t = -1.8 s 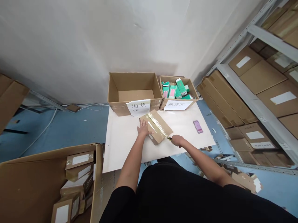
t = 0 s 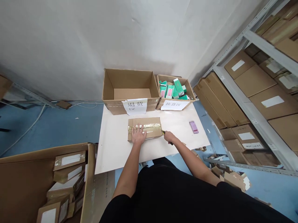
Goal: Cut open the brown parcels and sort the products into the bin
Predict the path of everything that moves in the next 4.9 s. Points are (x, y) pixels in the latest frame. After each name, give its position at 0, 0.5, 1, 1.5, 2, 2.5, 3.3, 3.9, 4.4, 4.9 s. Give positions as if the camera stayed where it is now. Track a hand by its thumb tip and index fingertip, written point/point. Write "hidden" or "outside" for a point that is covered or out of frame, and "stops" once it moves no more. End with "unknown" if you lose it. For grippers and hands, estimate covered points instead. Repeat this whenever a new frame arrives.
larger taped brown parcel: (145, 129) (145, 127) (151, 128) (144, 127) (142, 128) (144, 129) (145, 131) (146, 133) (149, 134) (157, 135)
yellow and black utility knife: (165, 134) (163, 131) (163, 124) (163, 117) (167, 130) (162, 126) (165, 133) (181, 132) stops
left hand: (145, 131)/(142, 125) (137, 125)/(135, 118) (147, 127)/(148, 122) (145, 133)/(140, 130) (151, 140)/(149, 126) (153, 138)/(149, 125) unknown
right hand: (163, 135)/(164, 135) (157, 131)/(162, 131) unknown

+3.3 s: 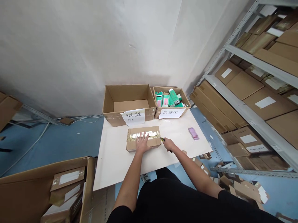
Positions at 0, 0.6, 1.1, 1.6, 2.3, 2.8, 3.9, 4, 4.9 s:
larger taped brown parcel: (145, 141) (145, 143) (149, 143) (156, 144) (157, 142) (160, 141) stops
yellow and black utility knife: (164, 141) (181, 139) stops
right hand: (162, 142)/(164, 142) (179, 140)/(179, 141) (161, 141)/(164, 135) (162, 136)/(165, 130) (160, 136)/(164, 126) (172, 133)/(174, 126) (160, 153)/(155, 143) (159, 152)/(155, 143) (161, 145)/(157, 140)

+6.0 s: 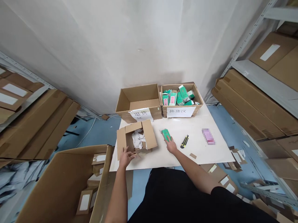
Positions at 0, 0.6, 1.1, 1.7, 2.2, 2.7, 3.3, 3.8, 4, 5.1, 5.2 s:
green product carton: (166, 135) (171, 142) (171, 138) (168, 138) (182, 150) (182, 150) (182, 150) (182, 150) (182, 150) (180, 131) (179, 130)
white cylindrical cup: hidden hidden (170, 138) (170, 132) (171, 124) (168, 124) (167, 120) (167, 118) (167, 119) (197, 133) (198, 133)
left hand: (136, 157)/(133, 156) (164, 143)/(162, 133) (171, 144)/(168, 136) (169, 143)/(167, 135) (171, 135)/(161, 121) (169, 121)/(155, 106) (170, 116)/(156, 102) (170, 115)/(156, 102) (169, 115)/(156, 102) (184, 135)/(182, 127) (182, 135)/(181, 126)
right hand: (169, 146)/(165, 140) (167, 135)/(169, 131) (172, 140)/(171, 136) (169, 135)/(171, 129) (168, 122)/(170, 115) (169, 134)/(172, 114) (166, 134)/(175, 113) (164, 131)/(177, 112) (165, 131)/(176, 113) (202, 130)/(203, 126) (205, 131)/(205, 128)

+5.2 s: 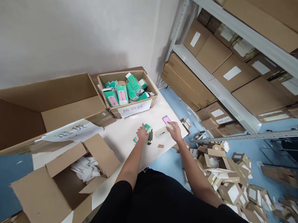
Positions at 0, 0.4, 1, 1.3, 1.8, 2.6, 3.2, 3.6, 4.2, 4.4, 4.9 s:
larger taped brown parcel: (74, 180) (74, 180) (74, 180) (74, 180) (74, 180) (74, 180) (85, 177) (88, 174) (88, 166) (100, 152) (198, 140)
green product carton: (142, 133) (136, 140) (134, 148) (134, 147) (128, 116) (119, 98) stops
white cylindrical cup: (162, 131) (140, 132) (133, 143) (133, 143) (125, 108) hidden hidden hidden hidden hidden hidden
left hand: (147, 134)/(143, 124) (137, 145)/(132, 135) (134, 150)/(129, 141) (134, 148)/(130, 143) (127, 117)/(125, 117) (111, 101)/(97, 87) (83, 186)/(78, 179) (95, 204)/(81, 193) (87, 201)/(90, 198) (96, 193)/(99, 190) (195, 164)/(195, 163)
right hand: (167, 127)/(167, 122) (147, 127)/(146, 122) (140, 144)/(135, 136) (135, 148)/(136, 144) (128, 115)/(128, 108) (130, 97)/(130, 83) (95, 166)/(86, 156) (107, 188)/(98, 172) (110, 180)/(111, 181) (121, 175)/(122, 176) (207, 168)/(208, 168)

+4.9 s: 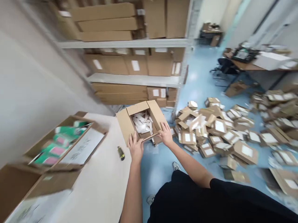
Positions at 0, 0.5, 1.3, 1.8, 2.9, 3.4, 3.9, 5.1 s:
larger taped brown parcel: (142, 124) (216, 103) hidden hidden hidden hidden hidden hidden
left hand: (143, 142)/(145, 141) (203, 116)/(205, 115) (178, 117)/(178, 110) (125, 183)/(115, 178) unknown
right hand: (158, 135)/(158, 135) (217, 120)/(218, 118) (185, 114)/(183, 107) (134, 165)/(123, 158) unknown

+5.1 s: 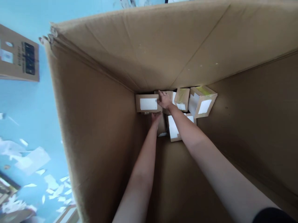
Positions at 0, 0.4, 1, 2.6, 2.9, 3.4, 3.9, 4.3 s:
small brown parcel with white label: (149, 103) (157, 112) (189, 148) outside outside outside outside outside
right hand: (156, 101)/(158, 91) (165, 119)/(168, 111) (193, 171)/(194, 146) outside outside outside unknown

